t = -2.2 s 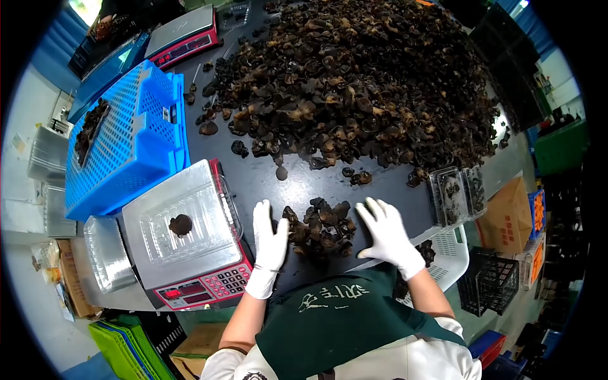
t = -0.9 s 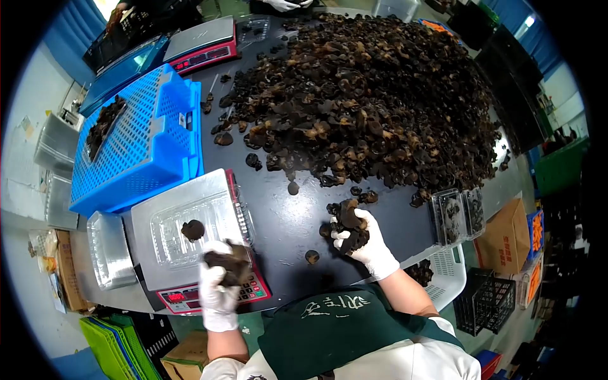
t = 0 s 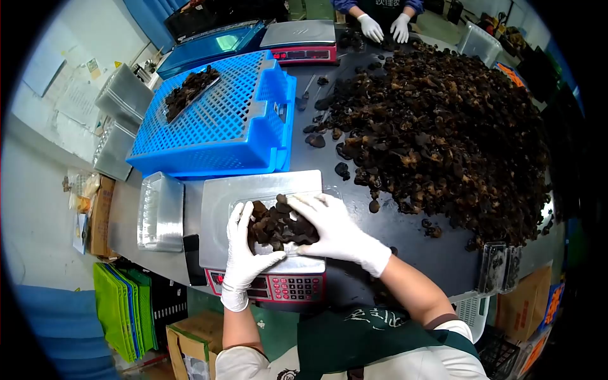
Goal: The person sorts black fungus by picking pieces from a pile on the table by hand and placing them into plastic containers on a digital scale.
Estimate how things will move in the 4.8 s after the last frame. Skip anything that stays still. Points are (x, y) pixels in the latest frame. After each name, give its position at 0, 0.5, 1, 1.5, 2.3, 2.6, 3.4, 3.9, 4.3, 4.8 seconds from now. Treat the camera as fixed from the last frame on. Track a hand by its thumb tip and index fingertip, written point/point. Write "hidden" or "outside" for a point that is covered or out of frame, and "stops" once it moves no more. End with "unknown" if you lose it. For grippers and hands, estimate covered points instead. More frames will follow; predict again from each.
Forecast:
few black fungus pieces: (375, 274) (375, 274) (375, 274) (398, 252) (391, 272) (378, 274) (375, 258) (394, 242) (396, 282) (262, 218)
left hand: (284, 254)/(250, 206) (284, 250)/(250, 207) (372, 283)/(381, 270) (393, 258)/(401, 246) (385, 253)/(398, 255) (378, 256)/(388, 260) (385, 257)/(386, 252) (393, 244)/(391, 240) (387, 287)/(392, 280) (258, 225)/(255, 212)
right hand: (300, 252)/(293, 200) (374, 231)/(373, 219) (379, 308)/(378, 300) (437, 239)/(445, 229) (419, 260)/(414, 251) (429, 233)/(430, 224) (411, 216)/(413, 207) (424, 219)/(416, 218) (369, 210)/(373, 204) (287, 236)/(279, 212)

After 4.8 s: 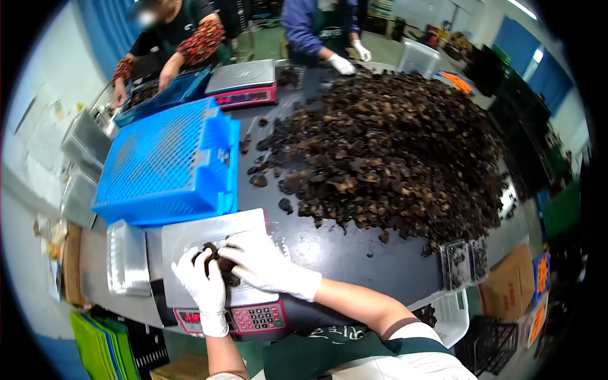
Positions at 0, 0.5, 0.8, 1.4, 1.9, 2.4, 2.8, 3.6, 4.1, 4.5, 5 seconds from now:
few black fungus pieces: hidden hidden hidden (337, 233) (337, 233) (332, 238) (249, 250) hidden hidden hidden hidden
left hand: (211, 263)/(206, 252) (187, 275)/(184, 260) (262, 288)/(258, 274) (357, 296)/(362, 275) (343, 302)/(343, 292) (305, 302)/(302, 289) (237, 261)/(231, 240) (190, 280)/(184, 270) (187, 284)/(182, 274) (182, 284)/(176, 273) (189, 282)/(184, 274)
right hand: (236, 270)/(225, 250) (357, 204)/(362, 190) (349, 262)/(346, 254) (386, 262)/(385, 255) (382, 245)/(383, 238) (337, 251)/(332, 240) (260, 274)/(248, 250) (300, 269)/(296, 251) (267, 245)/(261, 241) (305, 241)/(298, 236) (319, 270)/(312, 255)

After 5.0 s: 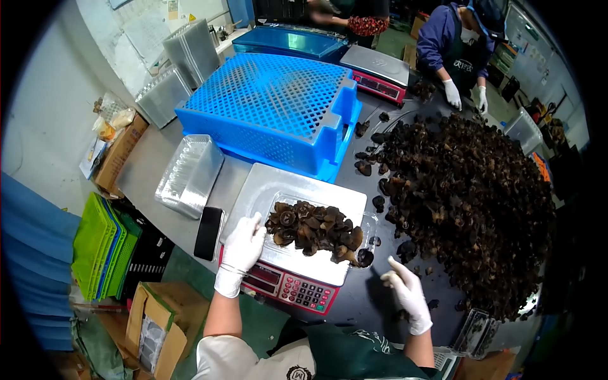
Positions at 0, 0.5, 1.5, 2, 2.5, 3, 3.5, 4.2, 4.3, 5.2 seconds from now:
clear plastic tray: (318, 231) (314, 181) (281, 73) stops
clear plastic tray: hidden hidden (186, 172) (192, 161) (300, 224) stops
large handful of black fungus: (313, 229) (307, 180) (279, 72) stops
small bunch of black fungus: hidden hidden hidden (436, 305) (434, 307) (416, 310) (434, 321) (404, 299) (399, 298) (300, 225)
left hand: (262, 230)/(259, 218) (258, 188)/(259, 180) (213, 153)/(201, 142) (175, 161)/(176, 165) (272, 246)/(279, 240) (407, 294)/(417, 285) (418, 274)/(421, 270) (398, 293)/(403, 287) (391, 294)/(397, 288) (283, 227)/(284, 202)
right hand: (390, 276)/(389, 260) (368, 202)/(368, 181) (427, 250)/(422, 243) (444, 311)/(445, 305) (430, 310)/(434, 302) (407, 318)/(413, 306) (427, 326)/(435, 315) (407, 303)/(414, 288) (403, 301)/(407, 287) (328, 250)/(334, 218)

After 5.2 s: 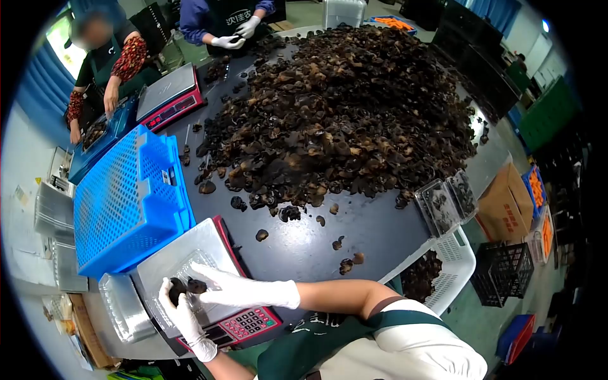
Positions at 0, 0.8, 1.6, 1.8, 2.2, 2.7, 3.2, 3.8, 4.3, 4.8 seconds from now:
brown-black fungus pieces: hidden hidden hidden hidden hidden (371, 300) (409, 282) (352, 282) (348, 275) (341, 287)
left hand: (182, 297)/(166, 280) (369, 289)/(368, 256) (393, 301)/(408, 287) (345, 262)/(346, 237) (344, 264)/(344, 239) (369, 297)/(380, 272) (376, 300)/(381, 279) (351, 285)/(360, 273) (354, 285)/(348, 265) (336, 290)/(334, 277)
right hand: (204, 296)/(193, 266) (360, 258)/(366, 257) (429, 278)/(428, 280) (408, 293)/(404, 293) (377, 301)/(377, 300) (382, 308)/(378, 298) (425, 287)/(416, 284) (401, 261)/(403, 249) (387, 278)/(383, 272) (367, 290)/(362, 285)

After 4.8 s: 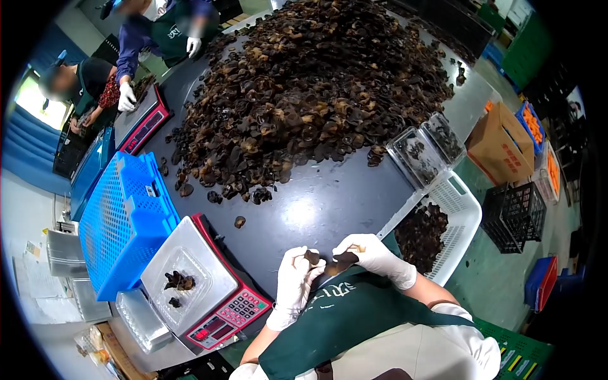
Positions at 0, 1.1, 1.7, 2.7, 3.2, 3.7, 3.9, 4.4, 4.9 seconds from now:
brown-black fungus pieces: (318, 258) (175, 300) hidden (178, 302) stops
handful of black fungus: hidden hidden hidden (311, 221) (301, 234) (301, 233) (301, 231) (313, 224) (295, 240)
left hand: (304, 262)/(303, 250) (172, 298)/(153, 290) (266, 122)/(253, 101) (296, 245)/(290, 233) (305, 272)/(284, 250) (286, 241)/(288, 226) (279, 238)/(279, 229) (299, 231)/(297, 218) (276, 239)/(274, 231)
right hand: (340, 257)/(334, 253) (315, 234)/(309, 227) (318, 104)/(333, 88) (313, 252)/(300, 234) (315, 244)/(304, 221) (323, 220)/(317, 216) (363, 195)/(357, 189) (334, 215)/(329, 206) (383, 232)/(381, 233)

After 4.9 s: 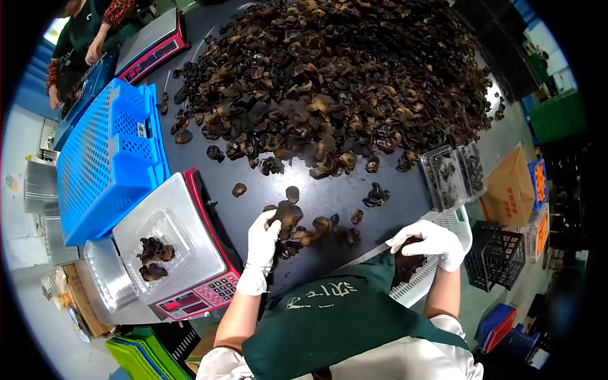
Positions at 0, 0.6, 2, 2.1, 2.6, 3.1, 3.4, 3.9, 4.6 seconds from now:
handful of black fungus: (299, 228) (307, 229) (303, 231) (309, 229) (294, 232) (146, 266) (148, 262) stops
left hand: (278, 221)/(278, 211) (282, 235)/(284, 221) (302, 260)/(265, 217) (307, 255)/(274, 209) (292, 220)/(283, 212) (124, 261)/(124, 250) (126, 259)/(127, 249) (110, 291)/(110, 276) (189, 257)/(182, 243)
right hand: (402, 252)/(398, 251) (336, 230)/(334, 208) (381, 254)/(379, 227) (352, 252)/(351, 207) (288, 237)/(281, 220) (150, 273)/(126, 258) (158, 281)/(126, 248) (254, 216)/(249, 214) (268, 195)/(261, 172)

